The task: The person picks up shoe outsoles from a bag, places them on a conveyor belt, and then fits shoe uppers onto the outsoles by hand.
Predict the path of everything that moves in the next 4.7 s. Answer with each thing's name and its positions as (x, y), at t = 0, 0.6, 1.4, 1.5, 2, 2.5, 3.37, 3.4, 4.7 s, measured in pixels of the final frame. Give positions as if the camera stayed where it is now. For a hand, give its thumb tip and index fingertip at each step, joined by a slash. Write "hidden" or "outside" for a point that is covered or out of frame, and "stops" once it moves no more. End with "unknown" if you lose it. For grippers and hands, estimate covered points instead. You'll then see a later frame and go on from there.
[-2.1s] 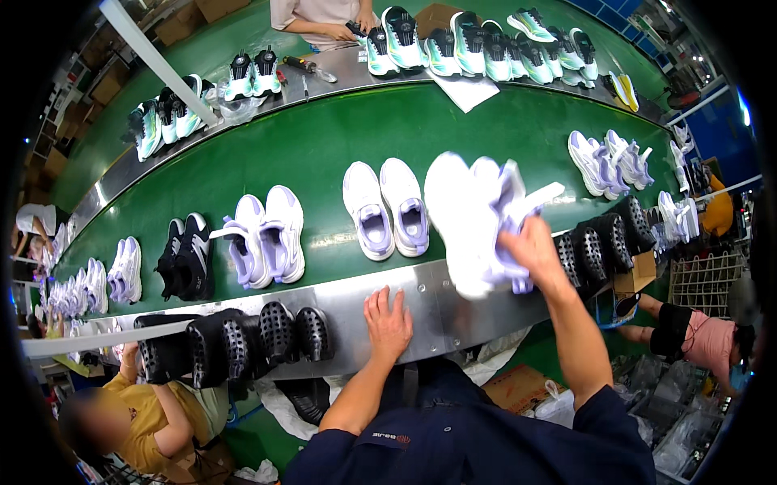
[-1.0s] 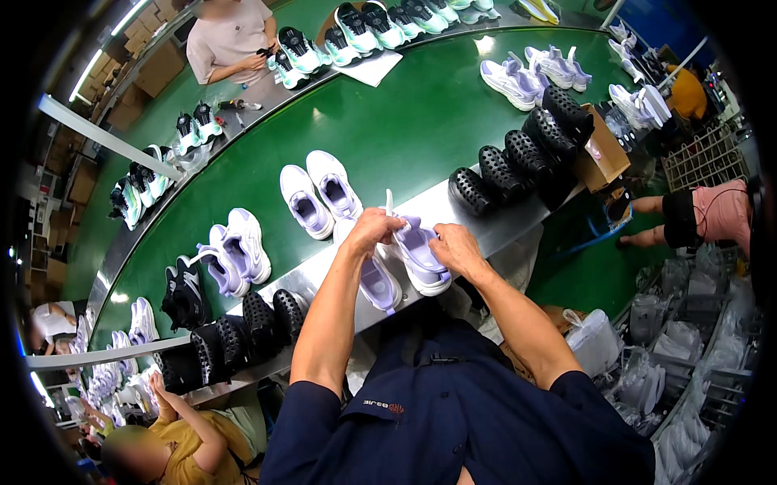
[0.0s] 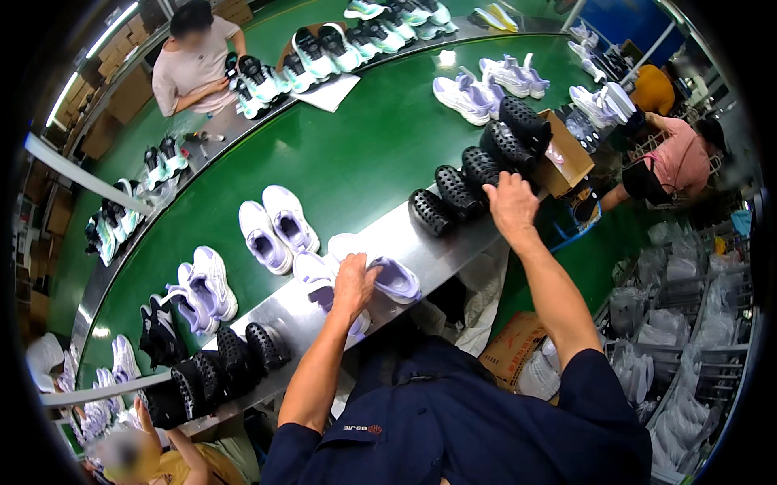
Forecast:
white and lavender sneaker: (323, 289) (323, 289) (321, 291) (320, 300) (313, 300) (313, 300) (339, 283) (340, 282) (333, 282)
white and lavender sneaker: (380, 272) (382, 264) (396, 255) (388, 258) (366, 265) stops
black perforated shoe insert: (482, 169) (404, 272) hidden hidden hidden hidden hidden hidden hidden
black perforated shoe insert: (267, 344) (267, 344) (267, 344) (267, 344) (261, 343) (254, 332) (367, 303) (365, 298) (352, 284)
left hand: (377, 271)/(365, 265) (393, 265)/(388, 260) (366, 316)/(331, 304) (341, 319)/(313, 311) (265, 361)/(252, 357) (268, 368)/(243, 367) (336, 279)/(326, 267) (336, 279)/(331, 268) (341, 298)/(322, 286)
right hand: (484, 188)/(503, 180) (415, 279)/(428, 276) (414, 264)/(421, 255) (407, 267)/(415, 257) (410, 275)/(423, 271) (331, 328)/(333, 320) (377, 320)/(396, 308) (377, 315)/(394, 304) (354, 284)/(361, 268)

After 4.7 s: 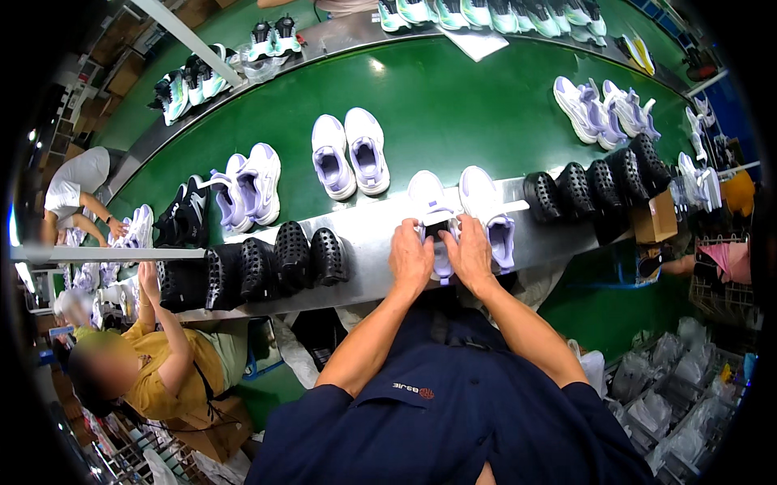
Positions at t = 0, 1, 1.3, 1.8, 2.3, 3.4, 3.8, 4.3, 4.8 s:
white and lavender sneaker: (431, 221) (432, 208) (430, 128) (415, 128) stops
white and lavender sneaker: (488, 218) (473, 208) (472, 130) (429, 133) stops
white and lavender sneaker: (578, 109) (578, 109) (578, 109) (578, 109) (578, 109) (562, 103) (548, 106) (468, 98) (460, 230)
white and lavender sneaker: (602, 118) (602, 118) (602, 118) (602, 118) (602, 118) (589, 109) (572, 115) (503, 103) (502, 225)
left hand: (427, 240)/(414, 220) (467, 258)/(463, 246) (465, 174)/(464, 159) (357, 152)/(353, 162) (347, 161)/(342, 166) (461, 236)/(462, 217) (463, 242)/(464, 223) (470, 235)/(469, 212) (412, 258)/(412, 253)
right hand: (448, 231)/(460, 219) (495, 257)/(496, 244) (511, 277)/(511, 271) (487, 279)/(484, 272) (489, 282)/(485, 278) (572, 124)/(582, 132) (559, 121)/(569, 122) (489, 120)/(500, 122) (488, 243)/(498, 241)

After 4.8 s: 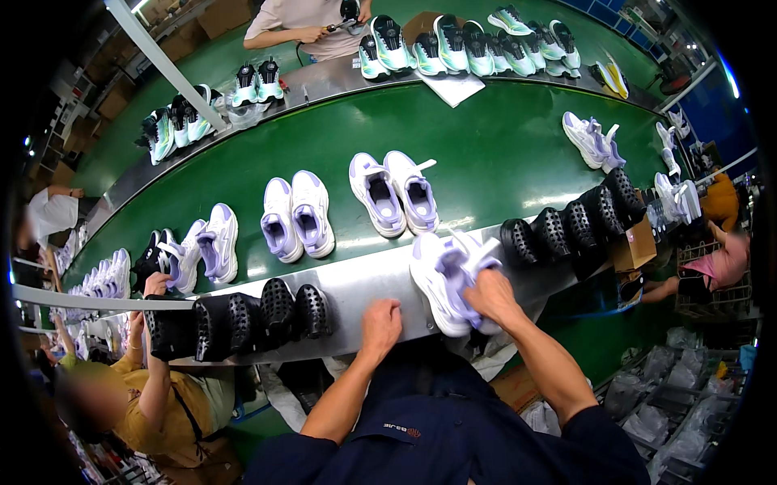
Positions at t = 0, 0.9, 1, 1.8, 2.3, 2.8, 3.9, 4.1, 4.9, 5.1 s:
white and lavender sneaker: (441, 283) (424, 276) stops
white and lavender sneaker: (481, 274) (452, 279) (453, 282) (470, 272) (464, 268) (482, 266) (462, 271) (458, 273) (468, 269) (468, 269)
black perforated shoe insert: (552, 232) (552, 232) (552, 232) (579, 226) (487, 298) (483, 277) hidden hidden hidden hidden
black perforated shoe insert: (244, 323) (244, 323) (244, 323) (244, 323) (244, 323) (244, 323) (244, 323) (240, 326) (432, 329) (442, 322)
left hand: (396, 307)/(396, 302) (457, 256)/(444, 254) (456, 255)/(441, 257) (469, 252)/(457, 257) (468, 249)/(456, 257) (479, 280)/(470, 241) (322, 327)/(318, 325) (248, 339)/(227, 340) (433, 298)/(432, 292) (426, 286)/(420, 277)
right hand: (469, 290)/(478, 287) (467, 294)/(471, 290) (471, 293)/(474, 292) (573, 246)/(595, 241) (511, 302)/(521, 306) (487, 296)/(503, 284) (488, 303)/(502, 302) (466, 314)/(478, 313) (445, 344)/(458, 328) (446, 343)/(470, 334)

